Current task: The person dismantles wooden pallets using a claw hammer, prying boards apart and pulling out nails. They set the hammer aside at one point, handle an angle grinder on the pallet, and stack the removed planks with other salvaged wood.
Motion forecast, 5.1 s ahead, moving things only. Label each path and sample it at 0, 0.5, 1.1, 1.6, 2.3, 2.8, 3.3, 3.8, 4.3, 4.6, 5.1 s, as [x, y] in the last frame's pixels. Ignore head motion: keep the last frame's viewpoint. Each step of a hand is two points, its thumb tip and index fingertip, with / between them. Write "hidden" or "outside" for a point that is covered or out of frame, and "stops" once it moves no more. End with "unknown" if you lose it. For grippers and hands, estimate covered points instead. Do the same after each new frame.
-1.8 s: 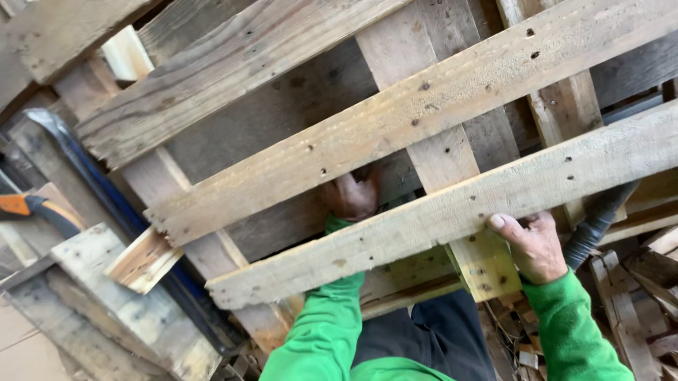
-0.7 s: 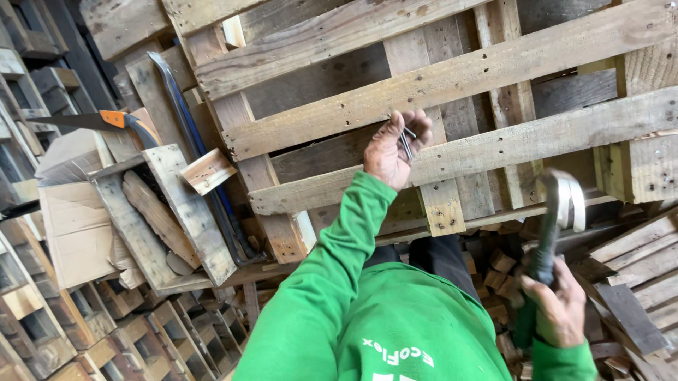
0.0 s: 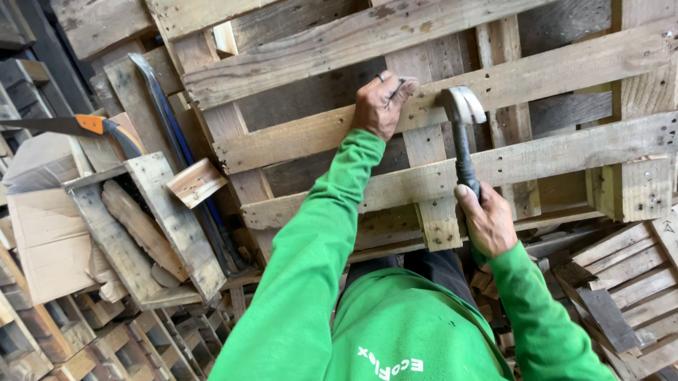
claw hammer with dark grip: [463, 153] [467, 162] outside [659, 146] [466, 130] [501, 112] [565, 152] [622, 208] [492, 116] [470, 152] [465, 167]
bunch of nails: [396, 90] [414, 99] [370, 72] [368, 60] hidden hidden hidden hidden [363, 54] [384, 84] [409, 106]
left hand: [418, 88]/[414, 85] [429, 95]/[422, 89] [375, 67]/[373, 41] [373, 68]/[369, 52] [369, 62]/[362, 42] [364, 58]/[354, 38] [362, 52]/[361, 43] [377, 51]/[369, 34] [370, 42]/[370, 51] [408, 76]/[406, 76] [424, 108]/[423, 97]
right hand: [459, 192]/[461, 200] [464, 214]/[468, 217] [594, 221]/[559, 203] outside [495, 148]/[496, 168] [499, 134]/[499, 162] [501, 153]/[494, 172] [515, 176]/[502, 187] [490, 169]/[481, 186] [460, 185]/[459, 194] [458, 199]/[455, 207]

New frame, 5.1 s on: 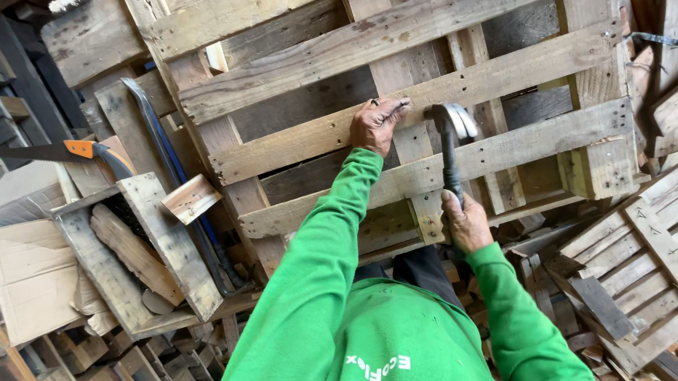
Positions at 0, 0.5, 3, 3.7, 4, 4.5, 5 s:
claw hammer with dark grip: [450, 161] [452, 206] [447, 177] [447, 189] [448, 191] [447, 194] [447, 199]
bunch of nails: [393, 111] [327, 146] outside [349, 173] [350, 176] [351, 182] [351, 186]
left hand: [406, 112]/[405, 102] [339, 137]/[342, 142] outside [354, 173]/[349, 172] [355, 177]/[350, 175] [357, 181]/[351, 179] [357, 185]/[353, 182]
right hand: [447, 193]/[446, 202] [452, 240]/[449, 253] [442, 213]/[443, 219] [434, 221]/[435, 216] [434, 222]/[436, 219] [433, 226]/[437, 223] [433, 229]/[438, 223]

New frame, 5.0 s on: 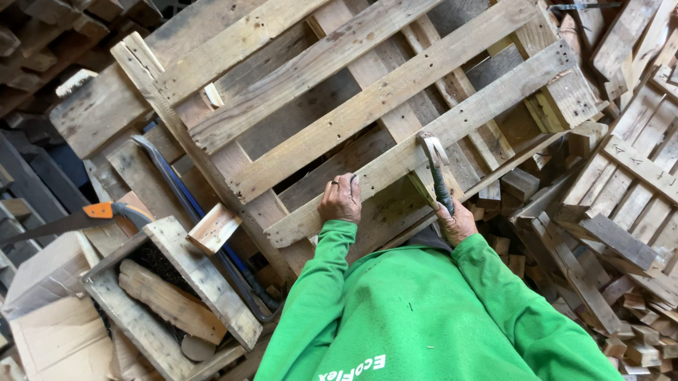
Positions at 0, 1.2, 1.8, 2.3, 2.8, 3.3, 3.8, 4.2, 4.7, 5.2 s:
claw hammer with dark grip: [439, 176] [457, 160] [413, 174] [380, 193] [369, 187] [403, 116] [325, 140] [318, 175] stops
small wooden block: [214, 229] [214, 229] [214, 229] [214, 229] [214, 229] [214, 229] [215, 222] [240, 219] [255, 195] [254, 187]
slatted wooden pallet: [371, 72] [371, 72] [371, 72] [371, 72] [371, 72] [371, 72] [371, 72] [361, 73] [349, 81] [345, 81]
bunch of nails: [352, 181] [354, 226] [351, 236] [304, 284] [276, 258] [227, 246] hidden hidden hidden hidden
left hand: [357, 178]/[352, 177] [361, 222]/[362, 223] [348, 226]/[353, 226] [299, 271]/[300, 270] [263, 253]/[256, 247] [237, 236]/[201, 238] [243, 238]/[203, 222] [276, 227]/[234, 235] [291, 210]/[255, 213] [273, 219]/[241, 202]
right hand: [435, 205]/[438, 201] [463, 190]/[465, 203] [439, 193]/[442, 201] [409, 201]/[414, 201] [403, 202]/[409, 207] [419, 150]/[428, 152] [343, 162]/[347, 142] [276, 150]/[296, 143] [278, 150]/[299, 147] [275, 149]/[301, 147]

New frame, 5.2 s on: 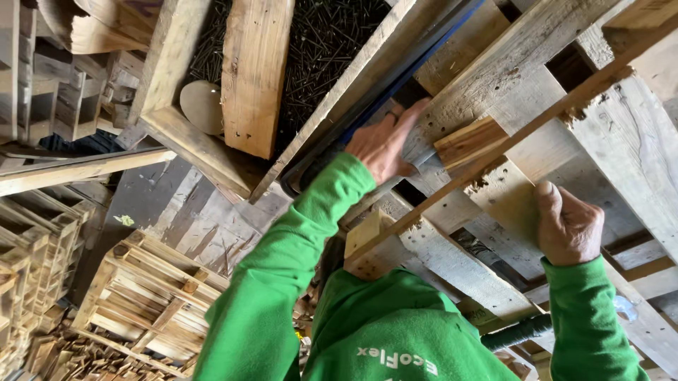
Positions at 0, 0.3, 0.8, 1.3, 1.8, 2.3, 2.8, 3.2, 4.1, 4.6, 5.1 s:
small wooden block: [470, 145] [476, 155] [476, 147] [472, 150] [478, 145] [480, 147] [476, 150] [473, 151] [469, 160] [465, 156] [458, 150]
slatted wooden pallet: [636, 249] [637, 242] [656, 231] [660, 247] outside outside [648, 267] [653, 271] [638, 271] [641, 274] [649, 276]
left hand: [409, 154]/[431, 107] [434, 169]/[511, 125] [469, 145]/[499, 114] [460, 148]/[499, 113] [463, 149]/[499, 110] [470, 141]/[505, 115] [467, 145]/[503, 120] [452, 150]/[497, 122] [439, 163]/[494, 126] [436, 155]/[497, 121] [415, 163]/[436, 119]
right hand: [545, 184]/[542, 209] [538, 194]/[537, 219] [529, 185]/[529, 207] [522, 181]/[521, 192] [533, 178]/[531, 189] [537, 175]/[533, 184] [532, 172]/[530, 176] [526, 176]/[538, 165] [520, 182]/[533, 171] [521, 176]/[542, 161] [527, 166]/[539, 153]

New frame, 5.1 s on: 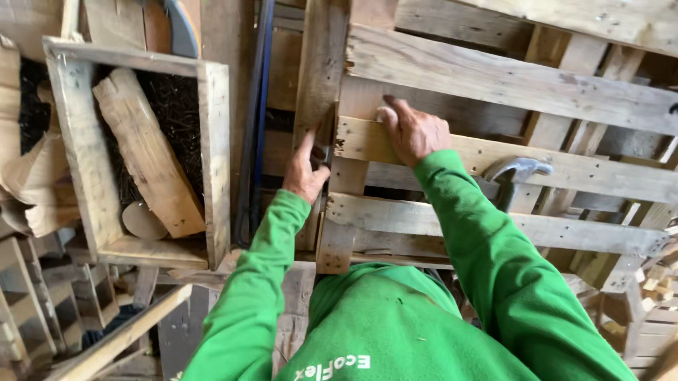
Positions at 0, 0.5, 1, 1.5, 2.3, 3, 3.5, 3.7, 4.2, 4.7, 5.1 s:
claw hammer with dark grip: [507, 190] [507, 190] [507, 190] [507, 190] [468, 193] [414, 151] [430, 119] [402, 127] [429, 114] [428, 101] [420, 113]
slatted wooden pallet: [551, 129] [526, 134] [529, 136] [530, 114] stops
bunch of nails: hidden hidden hidden [288, 197] [317, 155] [332, 103] [340, 101] [337, 102] [339, 105] hidden hidden
left hand: [321, 165]/[311, 125] [326, 148]/[335, 100] [323, 154]/[326, 104] [278, 182]/[280, 169] [330, 144]/[329, 139] [340, 96]/[335, 93] [349, 95]/[344, 96] [347, 95]/[344, 96] [337, 98]/[326, 84] [292, 81]/[292, 91] [285, 81]/[286, 89]
right hand: [384, 114]/[388, 100] [384, 114]/[388, 115] [387, 116]/[388, 108] [404, 140]/[403, 125] [452, 238]/[466, 223] [425, 198]/[424, 195] [439, 184]/[436, 180] [428, 173]/[431, 175] [445, 171]/[441, 172] [457, 165]/[447, 161] [454, 143]/[447, 146]

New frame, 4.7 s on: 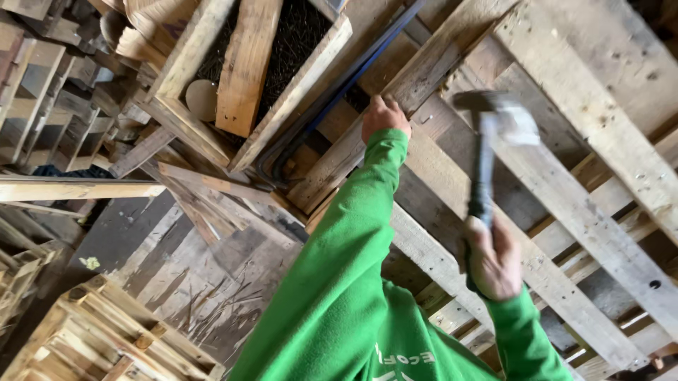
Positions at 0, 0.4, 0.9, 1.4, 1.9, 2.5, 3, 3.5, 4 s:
claw hammer with dark grip: [482, 169] [468, 174] [468, 182] [509, 185] [582, 202] [461, 168] [485, 180] [458, 174] [433, 301]
left hand: [389, 91]/[380, 98] [385, 87]/[379, 93] [382, 87]/[376, 91] [382, 83]/[377, 88] [380, 87]/[377, 94] [379, 82]/[376, 88] [380, 85]/[376, 90] [384, 82]/[378, 87] [306, 48]/[297, 45]
right hand: [480, 226]/[472, 220] [488, 208]/[479, 209] [481, 214]/[477, 223] [490, 196]/[478, 207] [534, 196]/[515, 206] [479, 199]/[476, 204] [485, 202]/[482, 202] [465, 220]/[463, 236] [402, 325]/[395, 323]

